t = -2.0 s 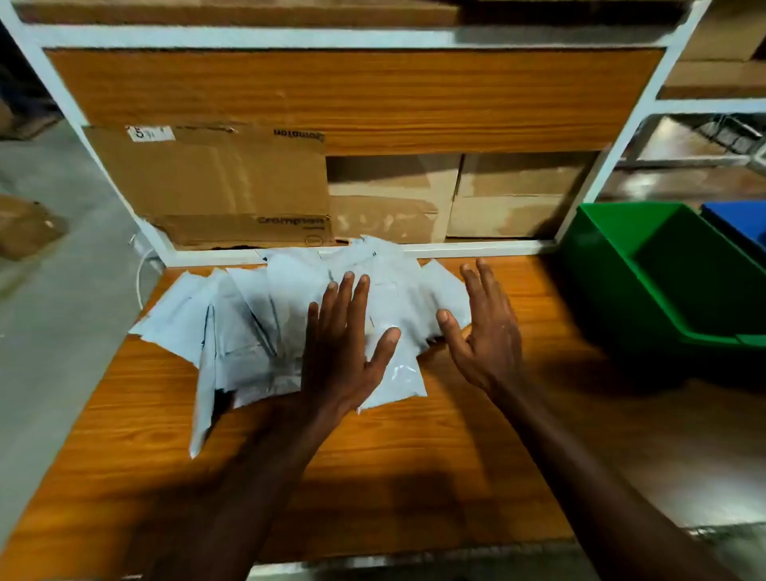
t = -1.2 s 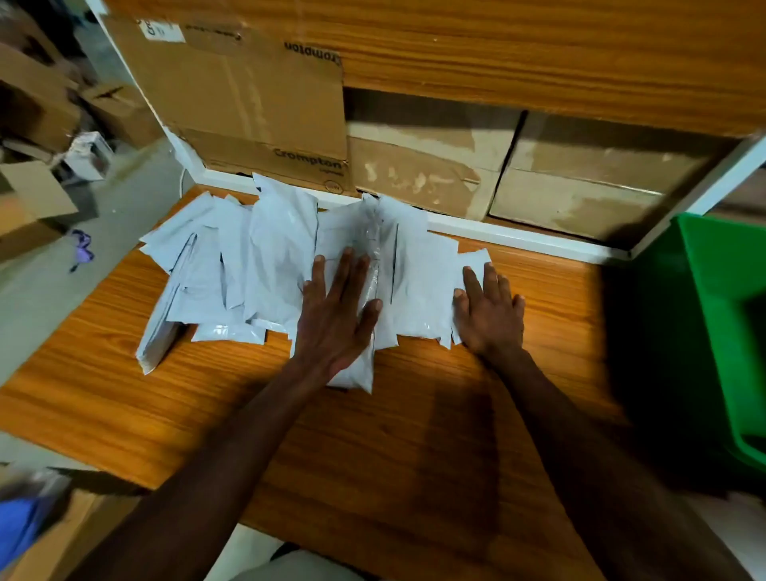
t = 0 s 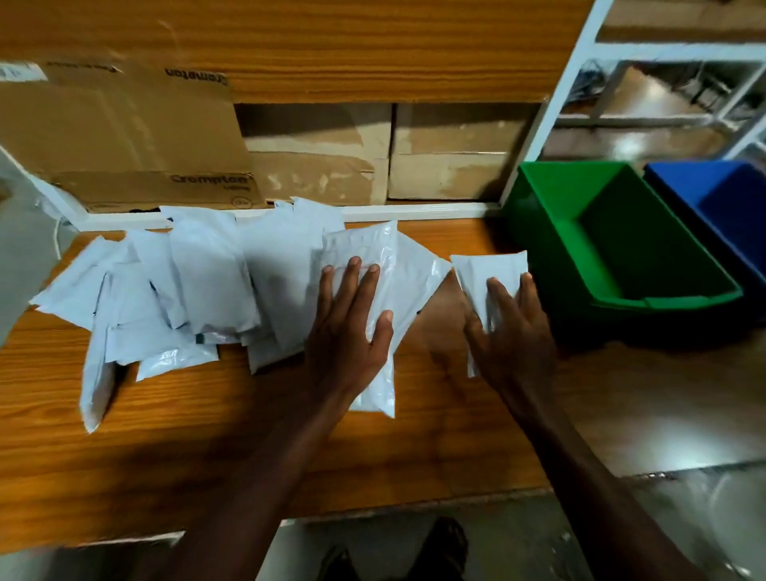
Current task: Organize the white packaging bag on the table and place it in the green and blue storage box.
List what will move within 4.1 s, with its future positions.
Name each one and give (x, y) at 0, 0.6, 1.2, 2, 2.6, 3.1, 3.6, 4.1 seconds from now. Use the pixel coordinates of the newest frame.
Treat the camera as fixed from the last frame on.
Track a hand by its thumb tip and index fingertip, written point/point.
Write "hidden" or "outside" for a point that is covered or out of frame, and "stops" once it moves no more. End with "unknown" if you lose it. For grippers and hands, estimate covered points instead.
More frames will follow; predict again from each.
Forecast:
small white packaging bag: (493, 305) outside outside (658, 240) (680, 238) stops
long white packaging bag: (363, 314) (663, 285) outside (691, 219) (742, 228) (718, 247) (713, 238) (713, 238)
white packaging bag: (413, 278) (396, 325) stops
left hand: (385, 314)/(371, 269) (689, 289)/(674, 235) outside (720, 205)/(687, 175) (765, 218)/(744, 190) (751, 234)/(722, 210) outside outside/(570, 567)
right hand: (469, 317)/(494, 281) outside outside (650, 244)/(649, 225) outside outside outside (639, 532)/(585, 474)

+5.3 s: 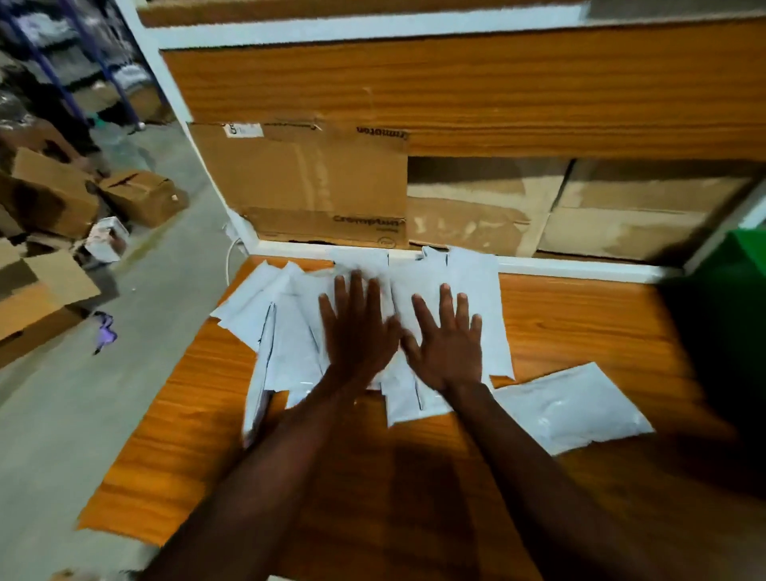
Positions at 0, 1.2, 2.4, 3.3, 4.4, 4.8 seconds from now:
long white packaging bag: (437, 335) outside outside outside outside outside
wide white packaging bag: (353, 317) (684, 484) outside outside outside outside
left hand: (393, 319)/(370, 284) (692, 512)/(704, 458) outside outside outside outside
right hand: (405, 329)/(419, 295) outside outside (755, 333)/(745, 309) outside outside

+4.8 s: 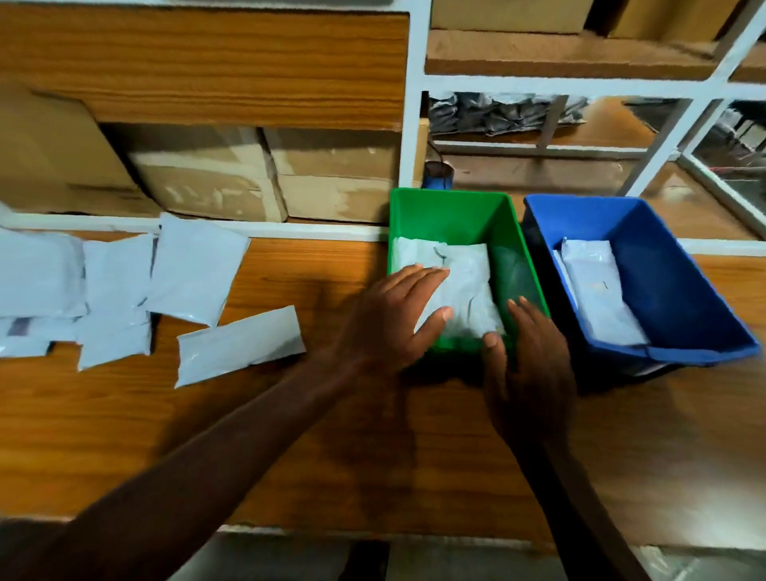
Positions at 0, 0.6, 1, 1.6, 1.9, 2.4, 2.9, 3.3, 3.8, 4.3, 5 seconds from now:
white packaging bag: (239, 344) (239, 344) (253, 342) (283, 342) (293, 334) (298, 339) (333, 465) outside outside (753, 282) (555, 275)
long white packaging bag: (203, 271) (203, 271) (203, 271) (214, 267) (226, 292) (231, 295) (224, 399) (384, 565) (679, 509) (678, 288) (594, 260)
left hand: (446, 309)/(441, 272) (168, 476)/(162, 420) (128, 363)/(136, 327) (230, 292)/(236, 265) (234, 310)/(252, 282) (240, 307)/(257, 288) (233, 416)/(263, 387) outside/(436, 560) (680, 543)/(729, 502) (685, 305)/(694, 264) (597, 273)/(588, 228)
right hand: (500, 328)/(514, 303) (229, 442)/(255, 395) (172, 367)/(211, 342) (193, 339)/(251, 311) (215, 339)/(264, 304) (236, 343)/(267, 323) (259, 478)/(299, 449) outside outside (736, 314)/(765, 276) (545, 280)/(547, 260)

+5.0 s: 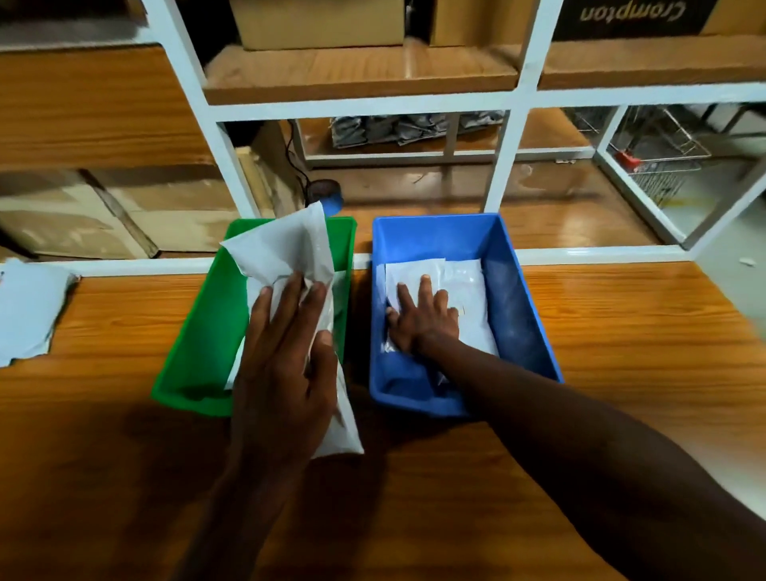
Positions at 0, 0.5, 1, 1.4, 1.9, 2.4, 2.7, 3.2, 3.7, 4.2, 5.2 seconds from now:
long white packaging bag: (297, 323) (378, 295) (462, 310) (464, 313) (456, 311) stops
left hand: (320, 333)/(316, 280) (395, 297)/(400, 255) (490, 317)/(487, 284) (501, 318)/(491, 287) outside/(272, 542) outside outside outside outside outside outside
right hand: (391, 310)/(403, 286) (420, 305)/(436, 270) (523, 366)/(547, 329) (522, 368)/(544, 329) unknown

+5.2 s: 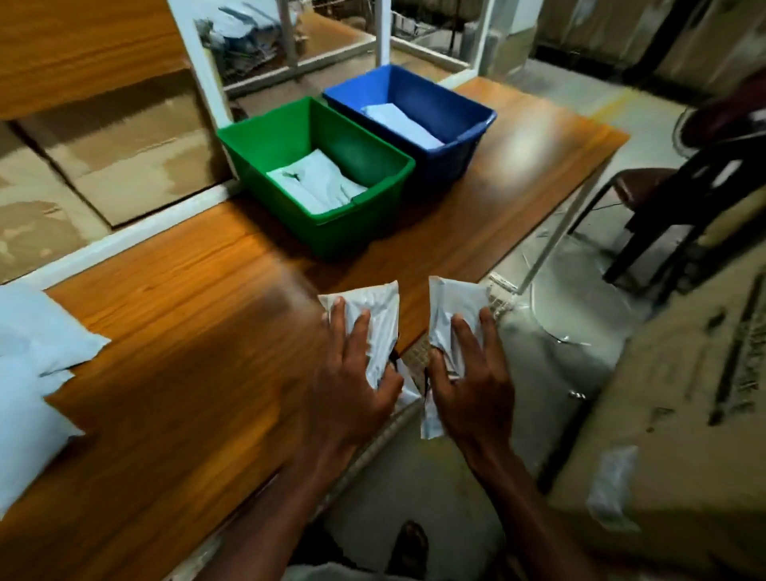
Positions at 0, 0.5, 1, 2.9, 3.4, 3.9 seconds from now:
narrow white packaging bag: (455, 347) (480, 205) (341, 113) (293, 197) stops
crumpled white packaging bag: (366, 338) (410, 196) (279, 128) (335, 186) (329, 178) (329, 178)
left hand: (398, 365)/(363, 311) (431, 219)/(400, 177) (311, 138)/(255, 102) (355, 169)/(325, 152) (373, 225)/(335, 208) (307, 493)/(240, 502)
right hand: (437, 350)/(457, 317) (468, 202)/(482, 173) (334, 115)/(330, 85) (380, 156)/(372, 144) (394, 195)/(383, 174) (311, 429)/(288, 395)

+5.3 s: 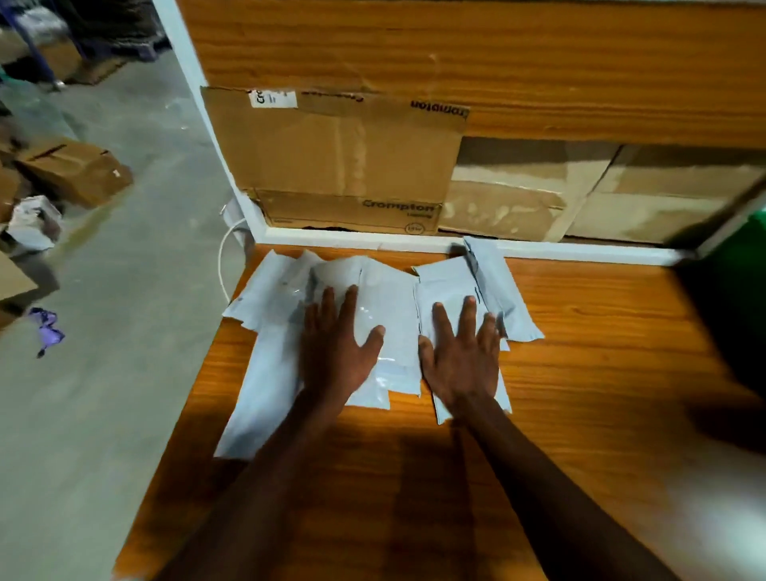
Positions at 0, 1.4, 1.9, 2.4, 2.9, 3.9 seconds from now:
long white packaging bag: (458, 335) outside outside outside outside outside
white packaging bag: (339, 311) outside outside outside outside outside
left hand: (380, 326)/(349, 286) outside outside outside outside outside
right hand: (424, 337)/(442, 305) outside outside outside outside outside

